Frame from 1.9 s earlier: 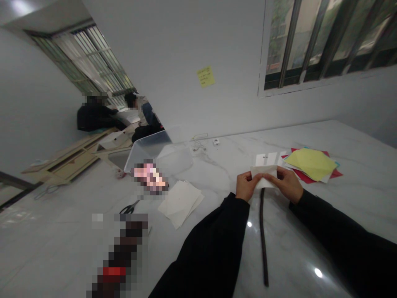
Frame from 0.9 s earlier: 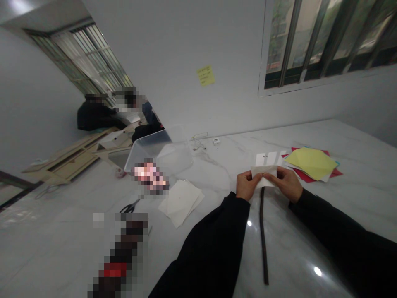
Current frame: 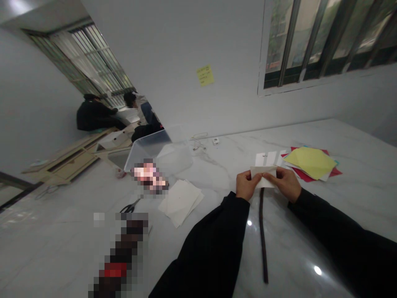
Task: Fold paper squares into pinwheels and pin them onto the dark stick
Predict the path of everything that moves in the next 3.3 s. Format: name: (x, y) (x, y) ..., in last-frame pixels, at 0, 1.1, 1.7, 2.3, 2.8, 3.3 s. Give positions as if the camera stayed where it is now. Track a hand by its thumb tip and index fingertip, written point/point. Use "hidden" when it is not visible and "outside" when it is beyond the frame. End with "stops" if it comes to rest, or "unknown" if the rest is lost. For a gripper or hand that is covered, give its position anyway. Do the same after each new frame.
white paper pinwheel: (264, 175) (275, 170) (273, 174) (268, 181) stops
long dark stick: (262, 234) (257, 178) (252, 178) (244, 209) (246, 209) (247, 211)
left hand: (263, 173)/(263, 173) (259, 182)/(258, 171) (252, 182)/(254, 174) (257, 184)/(257, 176) (262, 188)/(261, 181) (264, 191)/(264, 183)
right hand: (264, 174)/(263, 172) (275, 170)/(273, 171) (274, 175)/(273, 178) (270, 184)/(269, 184) (271, 179)/(269, 180) (270, 183)/(269, 180)

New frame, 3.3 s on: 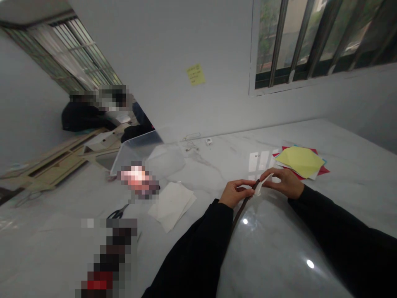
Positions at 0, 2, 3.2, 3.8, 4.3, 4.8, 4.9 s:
white paper pinwheel: (261, 184) (255, 165) (251, 162) (252, 163) (252, 164) (252, 164) (255, 166)
left hand: (256, 193)/(256, 184) (247, 181)/(246, 175) (246, 179)/(244, 173) (246, 180)/(244, 174) (247, 182)/(244, 175) (247, 182)/(245, 176) (249, 184)/(247, 177)
right hand: (262, 184)/(260, 181) (268, 170)/(261, 175) (275, 161)/(272, 157) (265, 174)/(265, 179) (301, 247)/(282, 252) (261, 188)/(263, 194) (263, 182)/(268, 188)

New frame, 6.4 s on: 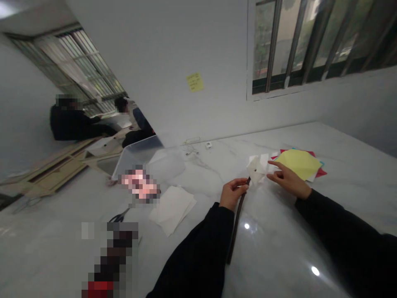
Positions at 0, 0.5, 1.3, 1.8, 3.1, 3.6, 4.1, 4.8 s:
right hand: (267, 175)/(265, 165) (265, 180)/(263, 179) (265, 179)/(269, 185) (267, 176)/(266, 177) (263, 193)/(266, 202) (265, 182)/(266, 189) (262, 190)/(255, 184) (265, 182)/(263, 173)

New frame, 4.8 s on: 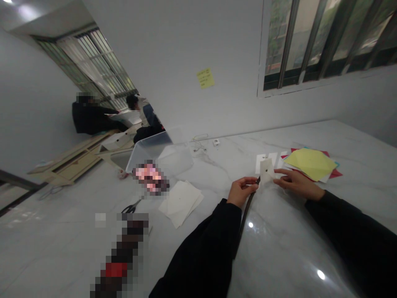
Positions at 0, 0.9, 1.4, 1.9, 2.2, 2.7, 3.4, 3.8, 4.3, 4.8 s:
white paper pinwheel: (267, 171) (264, 168) (261, 166) (260, 164) (261, 165) (259, 165) (267, 171) (264, 169) stops
left hand: (260, 187)/(258, 181) (257, 184)/(255, 178) (255, 183)/(254, 177) (255, 183)/(253, 177) (255, 183)/(253, 178) (254, 181)/(251, 176) (259, 187)/(257, 180) stops
right hand: (274, 180)/(272, 172) (279, 168)/(280, 161) (272, 185)/(266, 187) (277, 215)/(262, 216) (275, 202)/(268, 208) unknown

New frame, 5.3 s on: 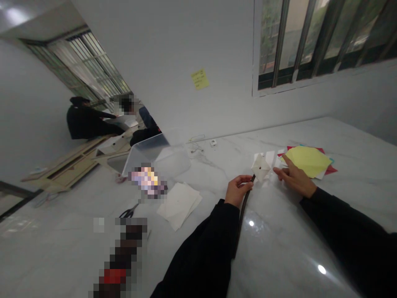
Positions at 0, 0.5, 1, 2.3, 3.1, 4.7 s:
right hand: (273, 169)/(273, 167) (273, 170)/(273, 170) (273, 173)/(274, 157) (266, 180)/(279, 196) (273, 168)/(280, 158) (275, 167)/(274, 163)

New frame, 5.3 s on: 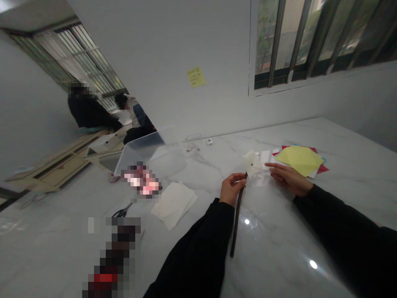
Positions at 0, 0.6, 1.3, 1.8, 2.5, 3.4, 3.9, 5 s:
white paper pinwheel: (252, 164) (252, 164) (253, 165) (254, 166) (253, 166) (253, 166) (253, 164) (233, 154)
long dark stick: (237, 214) (237, 215) (236, 216) (235, 216) (236, 216) (236, 216) (237, 216) (248, 210)
left hand: (247, 181)/(244, 176) (247, 181)/(244, 176) (248, 182)/(246, 177) (249, 182)/(246, 177) (248, 182)/(246, 177) (248, 182)/(246, 176) (247, 181)/(245, 176) (239, 174)/(236, 170)
right hand: (269, 170)/(264, 166) (264, 177)/(266, 188) (267, 170)/(263, 166) (266, 172)/(262, 168) (266, 173)/(263, 163) (265, 174)/(261, 167) (266, 180)/(259, 185) (258, 184)/(255, 190)

